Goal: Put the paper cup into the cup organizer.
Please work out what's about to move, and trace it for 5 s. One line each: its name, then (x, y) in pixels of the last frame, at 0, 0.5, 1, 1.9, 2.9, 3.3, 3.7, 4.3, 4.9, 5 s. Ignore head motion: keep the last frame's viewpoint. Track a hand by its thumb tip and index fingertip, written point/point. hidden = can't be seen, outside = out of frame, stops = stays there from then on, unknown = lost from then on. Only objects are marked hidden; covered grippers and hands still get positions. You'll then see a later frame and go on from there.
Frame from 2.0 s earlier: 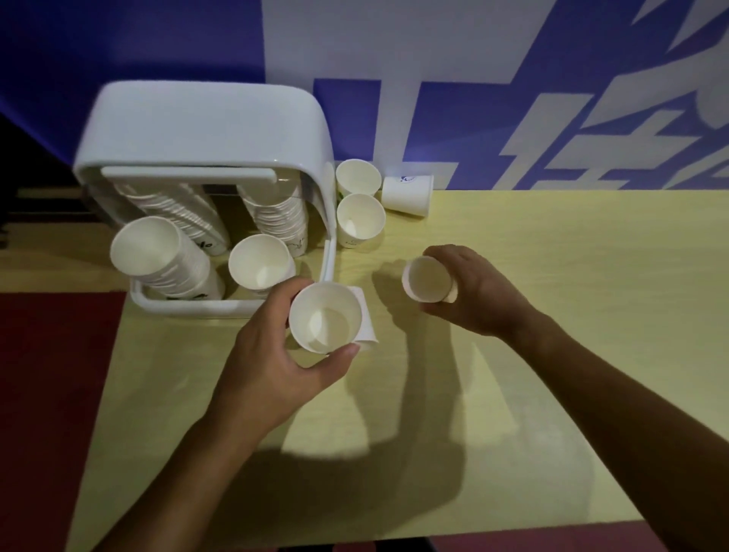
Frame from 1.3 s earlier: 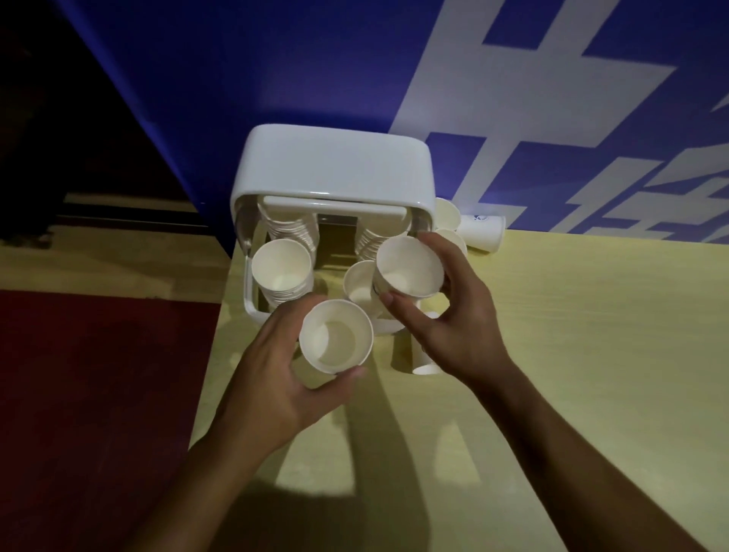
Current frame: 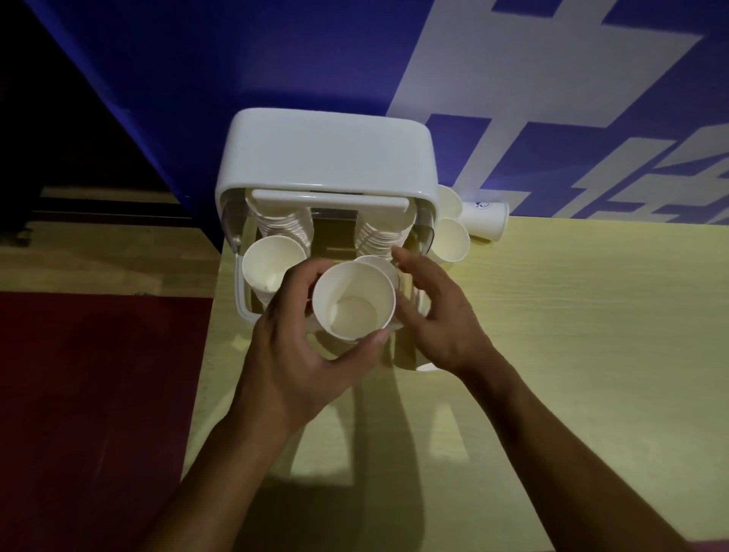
white paper cup: (354, 302) (378, 265) (371, 276) (370, 277) (370, 277) (370, 277) (370, 277) hidden hidden hidden
white paper cup: (448, 242) (448, 242) (448, 242) hidden (489, 272) (444, 317) (342, 343) (323, 339) (360, 291) (377, 271)
paper cup with blue logo: (484, 220) (484, 220) (484, 220) (484, 220) (487, 223) (518, 277) (437, 282) (372, 278) hidden hidden
left hand: (381, 334)/(337, 269) (400, 294)/(362, 230) (392, 299)/(352, 245) (499, 282)/(492, 225) (528, 281)/(480, 242) (496, 359)/(444, 279) (383, 380)/(342, 305) (357, 373)/(316, 300) (394, 327)/(339, 253) (411, 302)/(354, 229)
right hand: (386, 289)/(396, 246) (410, 268)/(400, 236) (396, 281)/(390, 251) (525, 252)/(526, 237) (492, 244)/(512, 207) (514, 292)/(538, 249) (427, 302)/(454, 250) (353, 305)/(377, 252) (403, 288)/(398, 251) (417, 273)/(406, 234)

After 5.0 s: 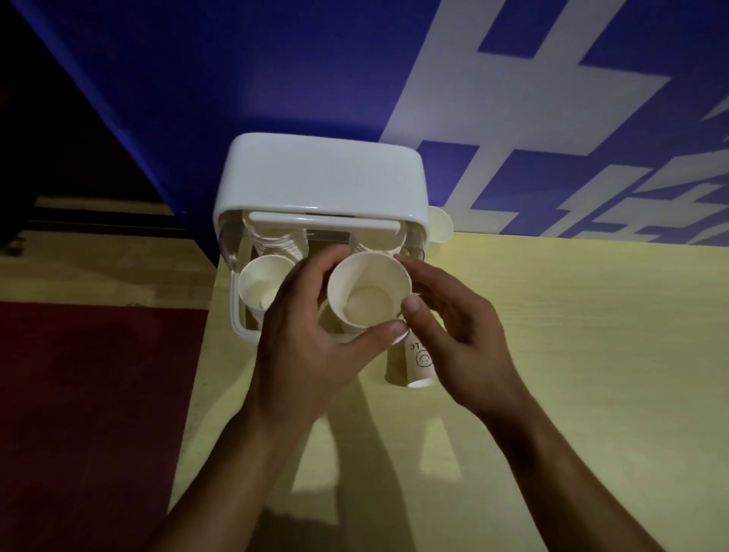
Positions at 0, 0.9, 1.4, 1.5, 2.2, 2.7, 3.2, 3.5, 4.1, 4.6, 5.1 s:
paper cup with green print: (439, 226) (439, 226) (439, 226) (439, 226) (461, 241) (487, 307) (386, 279) (370, 293) (369, 287) hidden hidden
paper cup with smiley print: (421, 359) (421, 359) (421, 359) (421, 331) (462, 356) (381, 365) (309, 365) (302, 369) (337, 324) (372, 280) (366, 293)
left hand: (401, 324)/(347, 252) (389, 321)/(354, 262) (411, 382)/(460, 366) (411, 373)/(462, 352) (492, 391)/(473, 325) (432, 397)/(384, 324) (335, 404)/(287, 327) (314, 396)/(279, 331) (373, 366)/(323, 290) (397, 305)/(361, 245) (386, 319)/(352, 260)
right hand: (406, 296)/(397, 259) (389, 301)/(387, 273) (483, 262)/(484, 249) (462, 262)/(474, 234) (444, 254)/(466, 219) (500, 310)/(488, 264) (372, 305)/(404, 242) (355, 318)/(379, 263) (392, 317)/(397, 267) (399, 289)/(395, 252) (388, 301)/(383, 271)

